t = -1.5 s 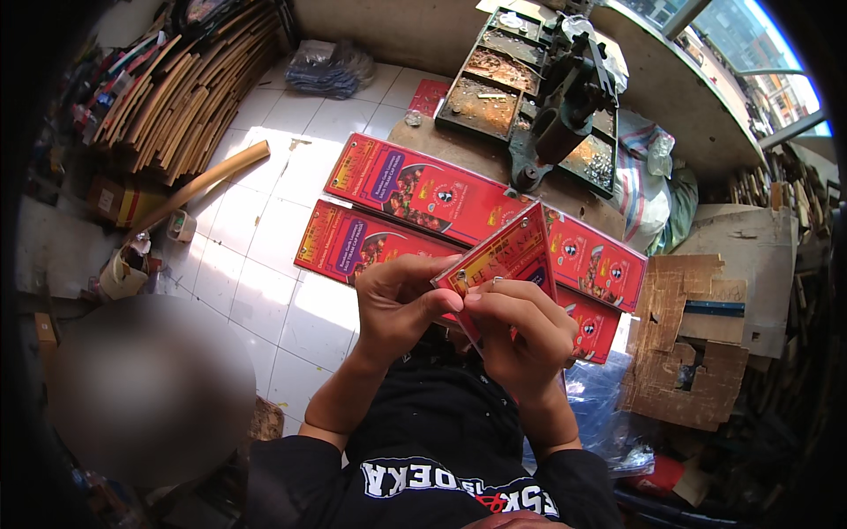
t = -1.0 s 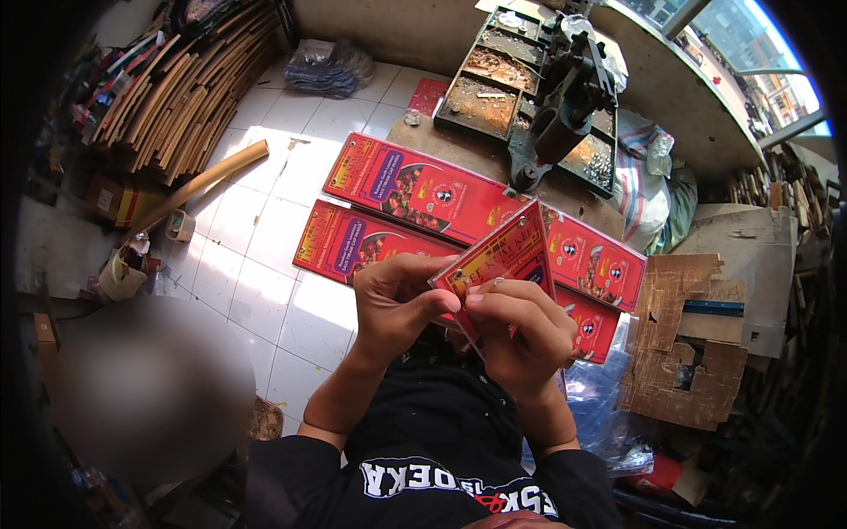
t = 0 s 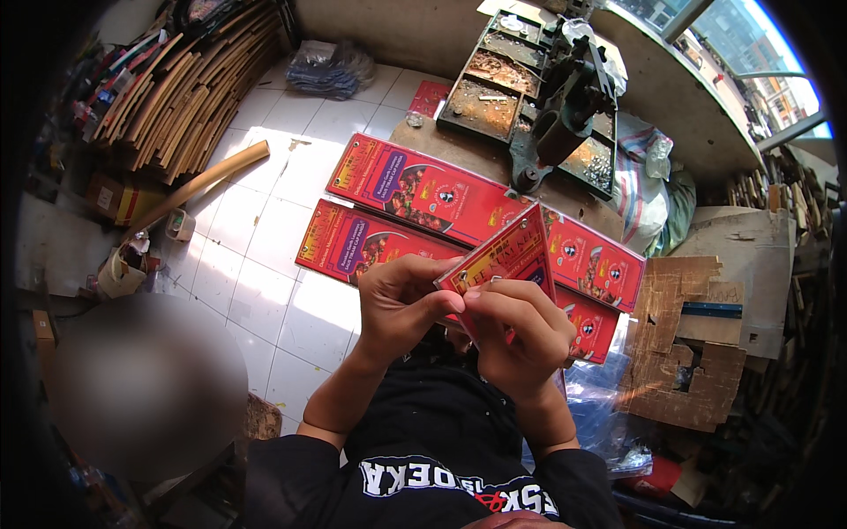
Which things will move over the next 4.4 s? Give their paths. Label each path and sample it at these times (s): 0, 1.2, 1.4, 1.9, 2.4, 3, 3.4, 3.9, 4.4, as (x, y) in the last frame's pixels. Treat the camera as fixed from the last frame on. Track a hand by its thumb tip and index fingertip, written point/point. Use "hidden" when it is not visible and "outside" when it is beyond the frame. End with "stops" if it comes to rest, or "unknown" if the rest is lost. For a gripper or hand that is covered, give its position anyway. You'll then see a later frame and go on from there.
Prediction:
long red printed card in plastic sleeve: (517, 268) (516, 263) (516, 260) (516, 258) (517, 254) (514, 260) (489, 297) (483, 303) (491, 310)
small bent metal wire hook: (495, 279) hidden hidden (498, 268) (500, 263) (495, 269) (496, 283) (548, 281) hidden
left hand: (455, 300)/(453, 263) (458, 294)/(457, 261) (462, 296)/(461, 255) (464, 293)/(464, 270) (468, 295)/(468, 273) (465, 290)/(465, 265) (437, 269)/(433, 255) (404, 261)/(404, 246) (397, 269)/(400, 249)
right hand: (468, 302)/(472, 294) (481, 300)/(483, 290) (485, 294)/(486, 284) (488, 289)/(491, 278) (500, 279)/(497, 272) (486, 287)/(490, 278) (500, 296)/(507, 288) (543, 298)/(542, 287) (538, 320)/(540, 310)

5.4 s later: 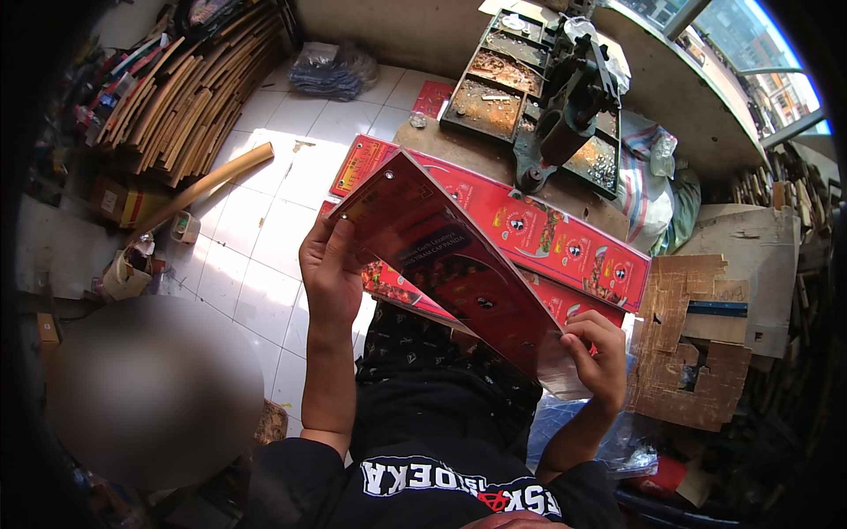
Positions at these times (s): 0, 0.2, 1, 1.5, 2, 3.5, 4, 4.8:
long red printed card in plastic sleeve: (466, 274) (459, 295) (496, 257) (503, 227) (515, 229) (507, 225) stops
small bent metal wire hook: hidden hidden (620, 375) (605, 355) hidden hidden hidden hidden
left hand: (339, 225)/(354, 207) (348, 257)/(362, 230) (289, 236)/(301, 215) (342, 219)/(321, 196) (357, 239)/(344, 212) (468, 399)/(483, 390) (466, 370)/(481, 355) (447, 299)/(452, 284)
right hand: (563, 338)/(565, 335) (572, 346)/(575, 342) (629, 411)/(611, 391) (612, 380)/(601, 369) (595, 373)/(587, 365) (561, 366)/(551, 361) (527, 358)/(523, 347) (529, 354)/(523, 343)

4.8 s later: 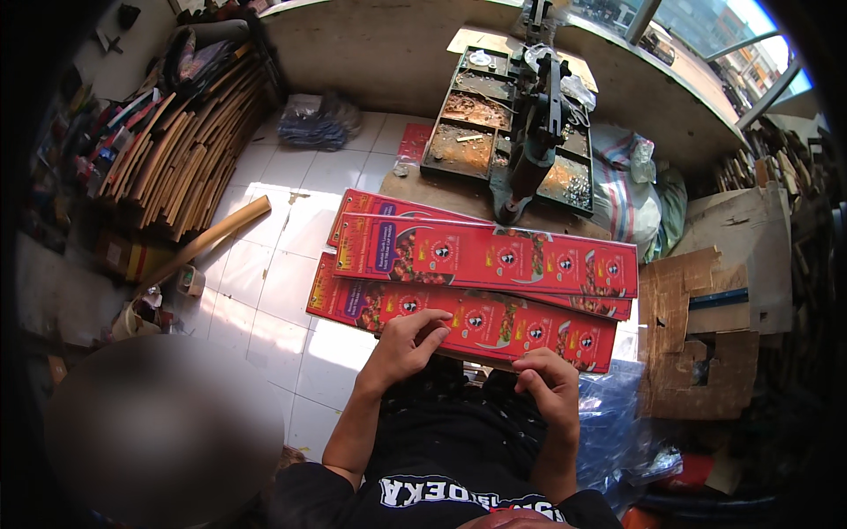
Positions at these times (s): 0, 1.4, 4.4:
left hand: (442, 331)/(446, 317) (441, 332)/(445, 316) (735, 401)/(703, 468)
right hand: (523, 372)/(517, 363) (530, 369)/(526, 362) (523, 347)/(519, 344)

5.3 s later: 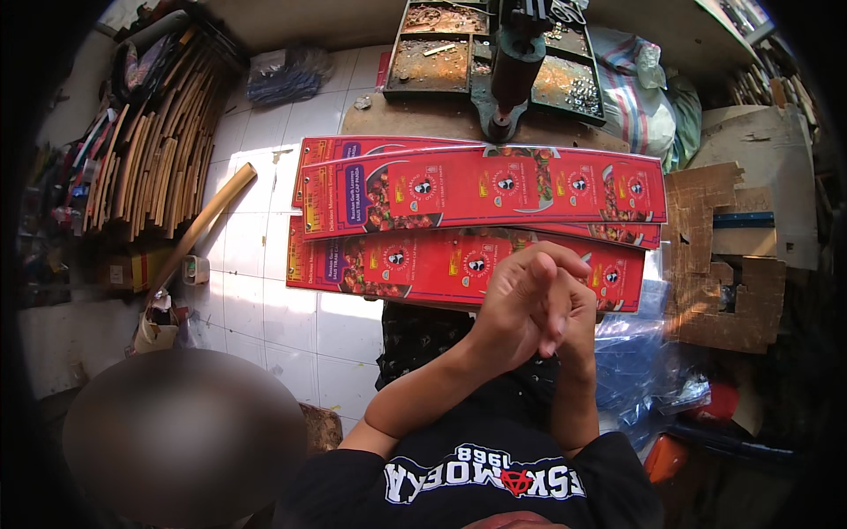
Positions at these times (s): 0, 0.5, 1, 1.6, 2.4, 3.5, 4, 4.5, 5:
long red printed card in plastic sleeve: (463, 262) (463, 262) (463, 262) (463, 262) (463, 262) (458, 263) (464, 265) (481, 298) (552, 336)
right hand: (536, 294)/(533, 287) (541, 292)/(535, 287) (546, 290)/(541, 286) (526, 226)/(537, 203) (512, 225)/(527, 206) (580, 230)/(591, 210) (644, 278)/(652, 269) (662, 288)/(664, 279) (599, 321)/(591, 302)

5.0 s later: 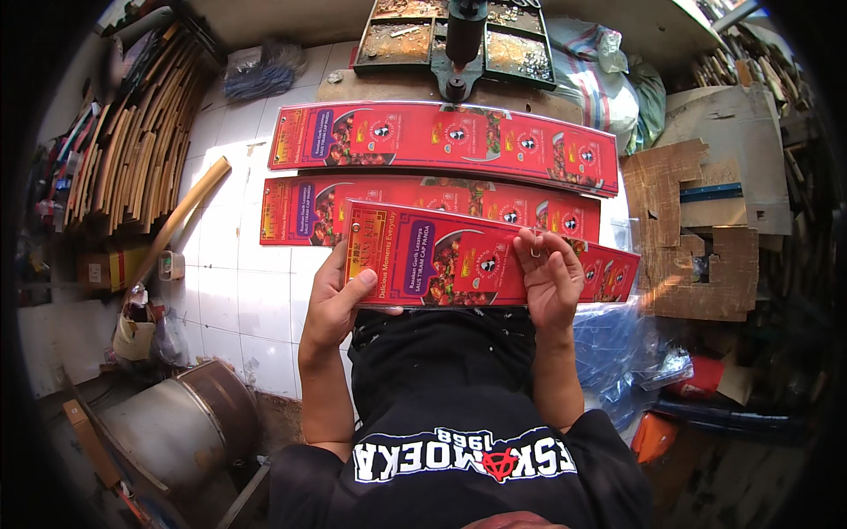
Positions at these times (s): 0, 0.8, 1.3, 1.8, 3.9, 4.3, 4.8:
long red printed card in plastic sleeve: (510, 264) (521, 232) (588, 213) (622, 222) (442, 223) (426, 232) (426, 231)
small bent metal wire hook: (536, 251) hidden hidden hidden (500, 174) (421, 182) (423, 183)
left hand: (373, 269)/(377, 230) (344, 311)/(384, 244) (392, 348)/(399, 317) (486, 353)/(497, 330) (393, 226)/(384, 163) (399, 243)/(407, 188) (403, 243)/(399, 173)
right hand: (557, 254)/(547, 236) (589, 213)/(581, 210) (624, 216)/(611, 212) (638, 221)/(622, 218) (493, 193)/(502, 171) (427, 207)/(422, 178) (431, 206)/(424, 175)

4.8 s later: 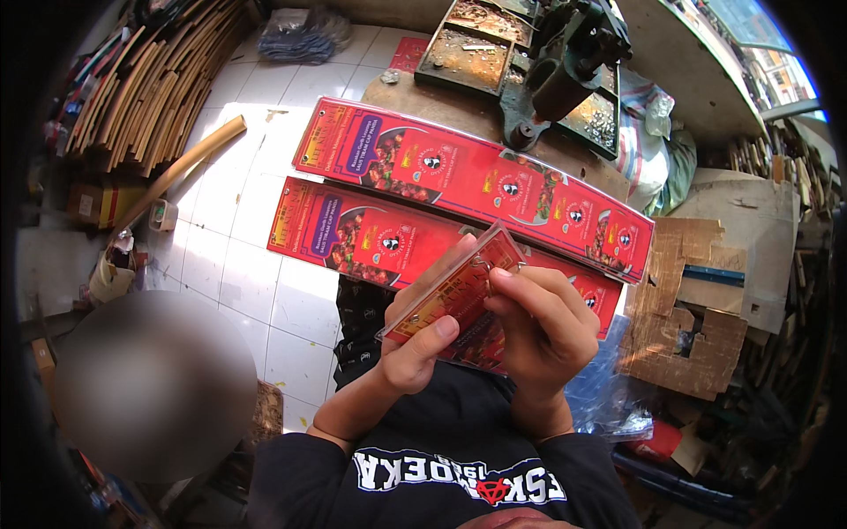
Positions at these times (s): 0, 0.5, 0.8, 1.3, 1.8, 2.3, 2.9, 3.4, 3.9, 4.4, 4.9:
long red printed card in plastic sleeve: (476, 317) (475, 324) (471, 333) (473, 334) (487, 343) (472, 331) (469, 313) (467, 303) (485, 298) (491, 311) (489, 313)
small bent metal wire hook: (490, 271) (490, 274) (510, 280) (505, 285) (493, 302) (498, 335) (477, 290) (481, 292) (510, 279) (518, 291) (516, 290)
left hand: (448, 324)/(456, 236) (451, 335)/(456, 243) (453, 343)/(457, 254) (445, 341)/(458, 253) (453, 349)/(467, 270) (438, 337)/(452, 268) (438, 299)/(433, 228) (425, 307)/(441, 244) (426, 290)/(442, 212) (418, 241)/(465, 242) (446, 239)/(463, 238)
right hand: (489, 294)/(498, 270) (490, 300)/(489, 277) (485, 306)/(484, 286) (492, 311)/(481, 299) (510, 307)/(507, 295) (507, 362)/(498, 359) (471, 312)/(483, 299) (475, 319)/(489, 305) (514, 299)/(521, 290) (517, 302)/(525, 299) (516, 304)/(525, 298)

